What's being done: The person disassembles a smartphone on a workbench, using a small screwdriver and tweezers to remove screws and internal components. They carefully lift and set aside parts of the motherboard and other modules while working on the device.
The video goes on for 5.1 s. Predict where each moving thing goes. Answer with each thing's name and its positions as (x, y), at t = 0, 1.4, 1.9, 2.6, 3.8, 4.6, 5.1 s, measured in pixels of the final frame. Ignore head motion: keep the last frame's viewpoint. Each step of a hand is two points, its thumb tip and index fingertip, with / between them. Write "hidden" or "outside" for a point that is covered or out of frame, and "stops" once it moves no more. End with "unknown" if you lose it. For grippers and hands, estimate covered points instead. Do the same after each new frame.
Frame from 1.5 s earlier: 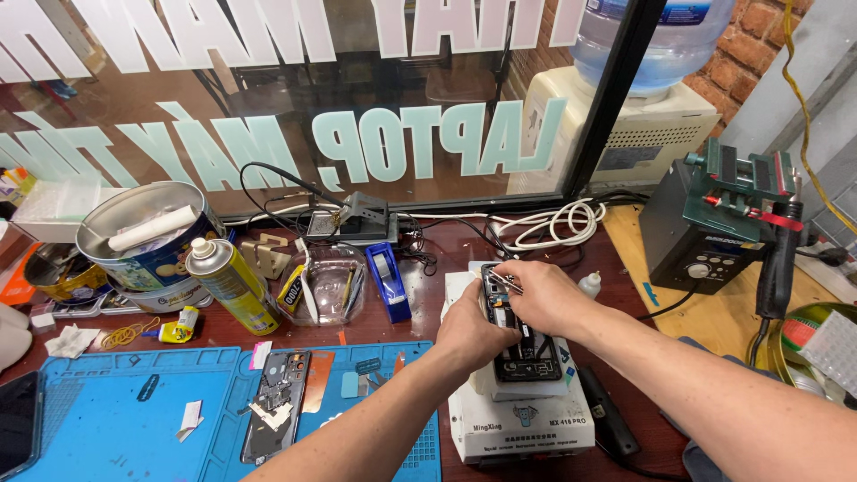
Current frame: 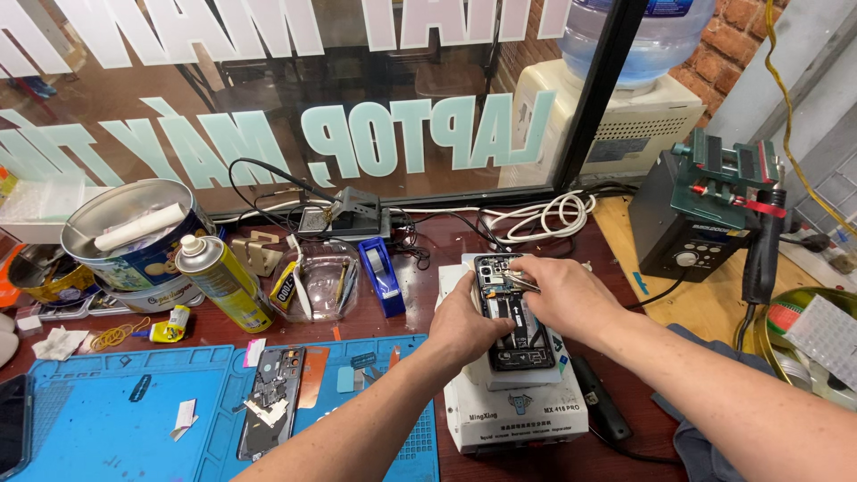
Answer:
opened smartphone: (513, 313) (513, 314) (516, 312) (535, 318) (515, 316) (511, 320) (513, 324)
metal tweezers: (521, 281) (548, 288) (550, 286) (514, 256) (553, 287) (545, 289) (511, 271)
small black phone speaker module: (522, 359) (522, 360) (526, 358) (602, 303) (505, 266) (502, 268) (493, 268)
left hand: (512, 330)/(468, 273) (495, 335)/(480, 326) (487, 324)/(481, 327) (492, 260)/(517, 290) (487, 322)/(487, 317) (480, 321)/(477, 315) (488, 277)/(477, 262)
right hand: (531, 294)/(514, 266) (534, 309)/(539, 308) (538, 309)/(544, 306) (540, 290)/(527, 281) (537, 308)/(536, 301) (533, 299)/(542, 296) (516, 280)/(520, 274)

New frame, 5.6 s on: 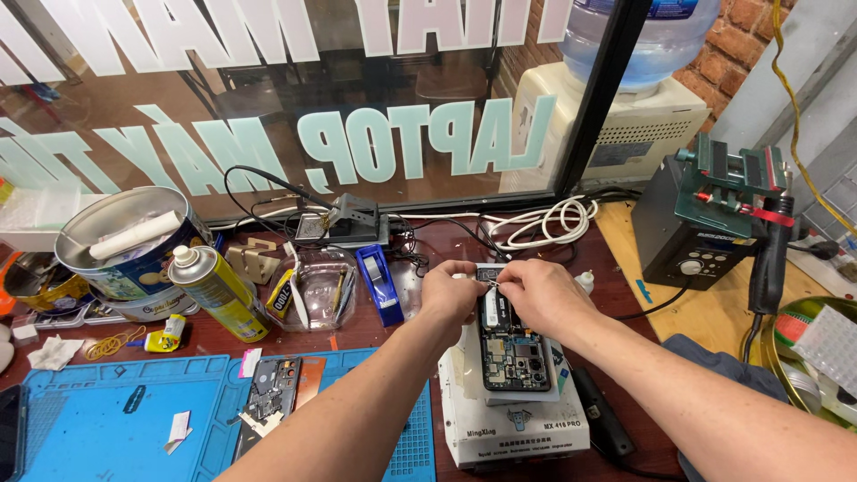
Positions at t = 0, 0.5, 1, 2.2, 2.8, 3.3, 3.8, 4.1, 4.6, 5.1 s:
metal tweezers: (490, 283) (491, 283) (492, 280) (500, 266) (532, 297) (543, 225) (546, 232) (551, 237) (539, 242) (499, 262)
small black phone speaker module: (487, 276) (487, 276) (486, 274) (491, 273) (476, 256) (500, 250) (495, 250) (499, 258) (492, 267) (346, 348)
left hand: (485, 285)/(478, 271) (486, 288)/(477, 269) (487, 285)/(478, 270) (486, 281)/(478, 264) (464, 250)/(463, 259) (474, 264)/(478, 278) (468, 257)/(473, 279) (472, 260)/(476, 285) (473, 265)/(483, 274) (351, 348)/(351, 344)
right hand: (503, 287)/(503, 283) (499, 286)/(502, 284) (501, 280)/(504, 281) (518, 273)/(522, 274) (526, 308)/(525, 301) (524, 234)/(508, 222) (522, 240)/(508, 231) (523, 250)/(511, 235) (512, 256)/(500, 244) (478, 281)/(471, 273)

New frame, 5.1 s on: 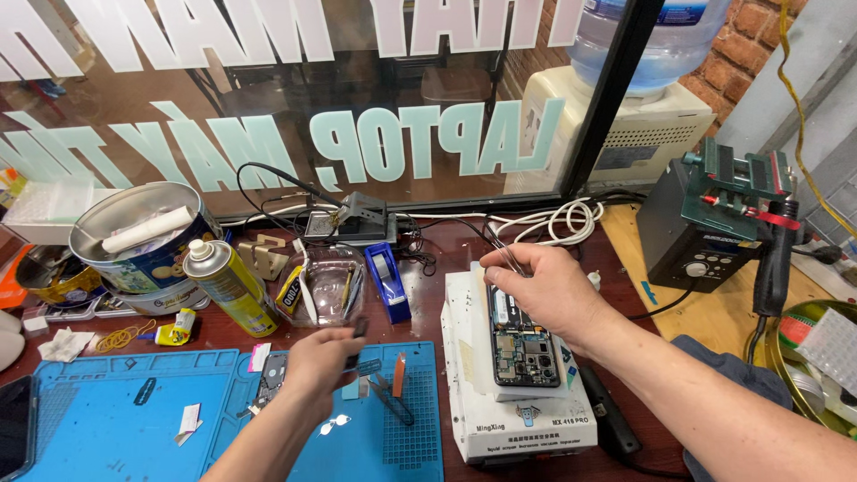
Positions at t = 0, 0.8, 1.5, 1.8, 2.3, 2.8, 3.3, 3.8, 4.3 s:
metal tweezers: (509, 257) (492, 272) (519, 267) (513, 267) (576, 273) (548, 283) (552, 278) (558, 287) (554, 289)
small black phone speaker module: (356, 340) (276, 362) stops
left hand: (359, 342)/(359, 338) (279, 365)/(266, 376) (292, 347)/(290, 343) (416, 292)/(420, 303) (471, 297)/(464, 305) (506, 306)/(472, 276) (515, 311)/(474, 279) (484, 328)/(480, 341) (480, 334)/(478, 344)
right hand: (488, 275)/(481, 268) (469, 287)/(465, 280) (496, 280)/(491, 275) (494, 280)/(490, 278) (568, 276)/(564, 287) (546, 287)/(543, 289) (545, 282)/(543, 283) (539, 307)/(542, 307) (542, 310)/(544, 313)

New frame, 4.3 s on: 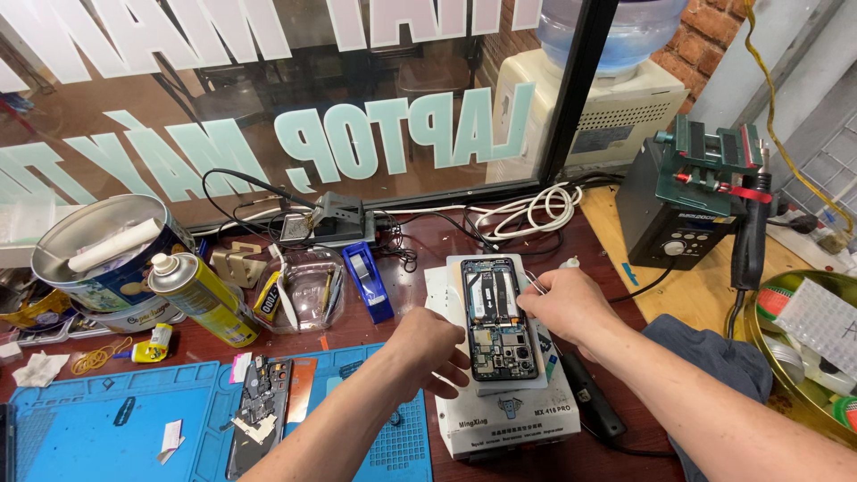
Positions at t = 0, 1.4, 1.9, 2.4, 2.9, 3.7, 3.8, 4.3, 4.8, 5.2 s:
opened smartphone: (498, 320) (498, 287) (507, 298) (498, 305) (515, 313) (515, 313) (515, 313) (515, 313) (499, 303) (494, 292)
metal tweezers: (534, 283) hidden hidden hidden (439, 260) hidden hidden hidden (332, 296) (332, 296)
small gold screwdriver: (327, 292) (327, 292) (327, 292) (327, 292) (327, 292) (327, 292) (311, 275) (319, 245) (556, 274) (562, 317)
left hand: (461, 334)/(460, 344) (427, 199)/(449, 234) (461, 321)/(455, 321) (464, 321)/(456, 316) (447, 298)/(451, 304) (314, 285)/(305, 284) (324, 299)/(319, 294) (339, 266)/(341, 268) (506, 315)/(495, 311) (526, 377)/(500, 315)
right hand: (523, 305)/(525, 307) (518, 270)/(518, 275) (527, 285)/(524, 289) (515, 294)/(519, 298) (423, 271)/(426, 263) (465, 267)/(464, 259) (471, 267)/(471, 260) (540, 245)/(537, 242) (539, 270)/(539, 259) (537, 303)/(564, 245)

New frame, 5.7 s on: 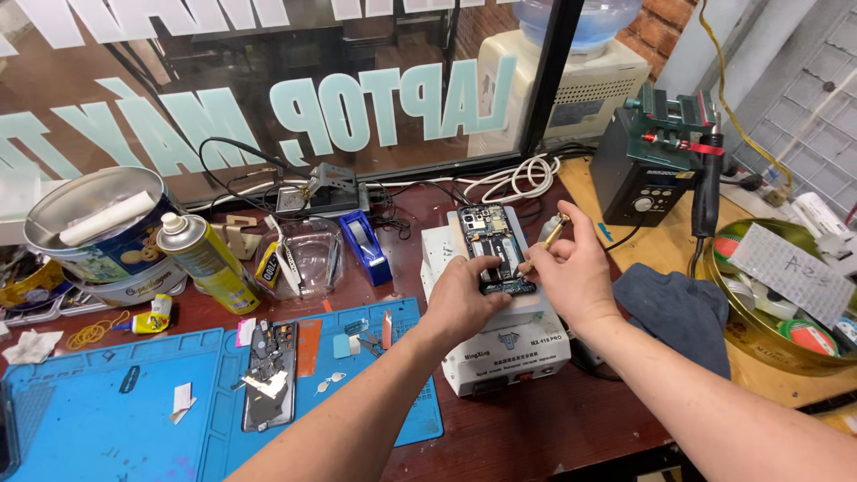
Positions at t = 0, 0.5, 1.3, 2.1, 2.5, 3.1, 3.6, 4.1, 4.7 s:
small gold screwdriver: (545, 244) (542, 245) (519, 246) (526, 255) (529, 261) (527, 258) (539, 250) (547, 248) (551, 246)
left hand: (508, 301)/(497, 263) (501, 299)/(483, 284) (516, 296)/(511, 280) (517, 297)/(512, 281) (516, 299)/(510, 284) (516, 297)/(507, 279) (513, 295)/(502, 284) (437, 289)/(431, 285) (452, 289)/(446, 282)
right hand: (534, 251)/(560, 208) (530, 250)/(555, 204) (502, 253)/(518, 240) (507, 259)/(500, 248) (516, 254)/(505, 244) (515, 257)/(506, 247) (527, 243)/(524, 234) (547, 229)/(543, 225) (550, 227)/(544, 222)

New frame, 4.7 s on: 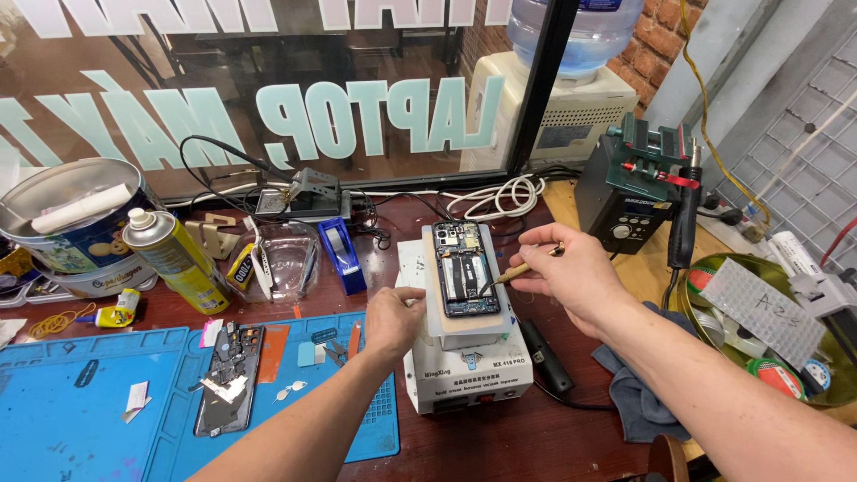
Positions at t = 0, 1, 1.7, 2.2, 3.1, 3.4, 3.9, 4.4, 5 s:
small gold screwdriver: (522, 268) (503, 281) (485, 275) (457, 278) (461, 285) (462, 285) (485, 278) (509, 261) (530, 249)
left hand: (426, 302)/(422, 295) (461, 313)/(443, 280) (462, 312)/(444, 281) (463, 316)/(446, 285) (462, 320)/(462, 312) (462, 320)/(460, 311) (464, 324)/(458, 310) (405, 305)/(403, 302) (409, 298)/(415, 280)
right hand: (523, 248)/(519, 243) (496, 275)/(490, 258) (480, 276)/(470, 260) (469, 279)/(462, 275) (472, 281)/(447, 271) (470, 285)/(450, 270) (490, 278)/(469, 261) (502, 255)/(500, 232) (525, 244)/(526, 219)

